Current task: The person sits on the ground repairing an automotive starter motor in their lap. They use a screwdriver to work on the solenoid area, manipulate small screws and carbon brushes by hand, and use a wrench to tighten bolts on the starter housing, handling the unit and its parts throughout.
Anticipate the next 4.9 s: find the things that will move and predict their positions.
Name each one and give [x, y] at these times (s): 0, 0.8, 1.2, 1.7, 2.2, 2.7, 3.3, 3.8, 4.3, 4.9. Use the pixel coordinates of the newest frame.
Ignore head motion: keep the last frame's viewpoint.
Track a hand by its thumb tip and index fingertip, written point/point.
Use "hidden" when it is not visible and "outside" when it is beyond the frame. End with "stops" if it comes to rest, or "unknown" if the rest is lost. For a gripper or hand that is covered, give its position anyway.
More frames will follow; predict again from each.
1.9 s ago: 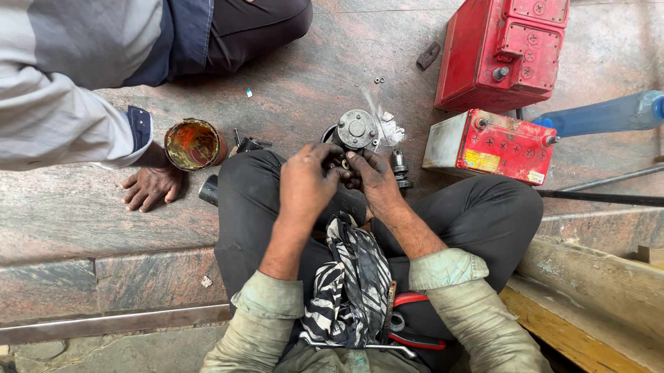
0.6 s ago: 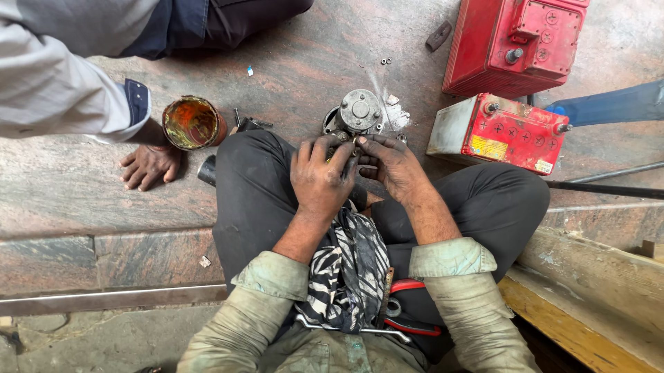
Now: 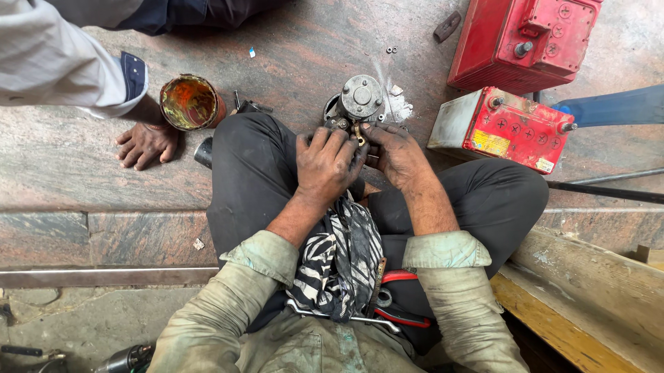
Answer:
grey metal starter motor: [357, 106] [356, 107] [355, 105] [347, 107] [343, 106] [338, 105] [334, 108] [339, 107] [346, 103] [347, 102]
left hand: [362, 149]/[354, 142] [352, 158]/[347, 146] [354, 152]/[349, 136] [341, 145]/[326, 98] [335, 141]/[317, 97] [332, 151]/[316, 100] [342, 153]/[330, 149] [334, 151]/[335, 138] [326, 136]/[327, 120] [331, 132]/[327, 121]
right hand: [369, 125]/[361, 128] [361, 130]/[353, 133] [361, 130]/[354, 132] [342, 148]/[357, 136] [355, 139]/[352, 145] [347, 150]/[343, 157] [354, 151]/[346, 140] [354, 137]/[347, 125] [343, 132]/[343, 125] [343, 129]/[346, 123]

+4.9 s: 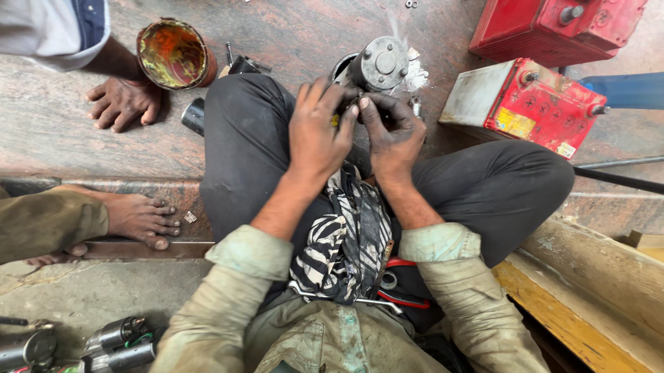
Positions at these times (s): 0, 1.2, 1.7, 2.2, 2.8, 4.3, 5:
grey metal starter motor: [375, 72] [383, 75] [386, 73] [385, 73] [387, 74] [389, 73] [390, 67]
left hand: [354, 108]/[350, 95] [360, 107]/[364, 94] [363, 114]/[369, 91] [360, 103]/[369, 86] [364, 100]/[371, 89] [363, 86]/[385, 50] [366, 81]/[385, 32]
right hand: [365, 104]/[368, 97] [384, 104]/[398, 110] [383, 107]/[397, 106] [378, 110]/[383, 102] [375, 116]/[389, 100] [382, 101]/[394, 99] [383, 98]/[396, 99]

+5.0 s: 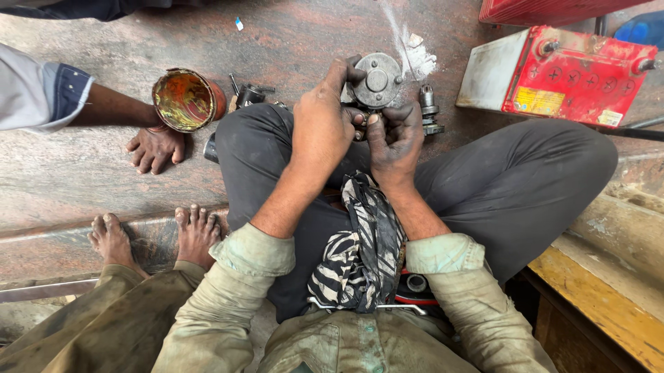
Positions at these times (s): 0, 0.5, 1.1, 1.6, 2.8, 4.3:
left hand: [349, 108]/[355, 61] [362, 109]/[347, 76] [357, 114]/[362, 50] [351, 119]/[350, 65] [356, 109]/[344, 56] [353, 116]/[344, 58]
right hand: [373, 117]/[386, 115] [373, 113]/[387, 117] [372, 112]/[383, 117] [378, 115]/[388, 118] [369, 109]/[384, 106] [374, 120]/[374, 101]

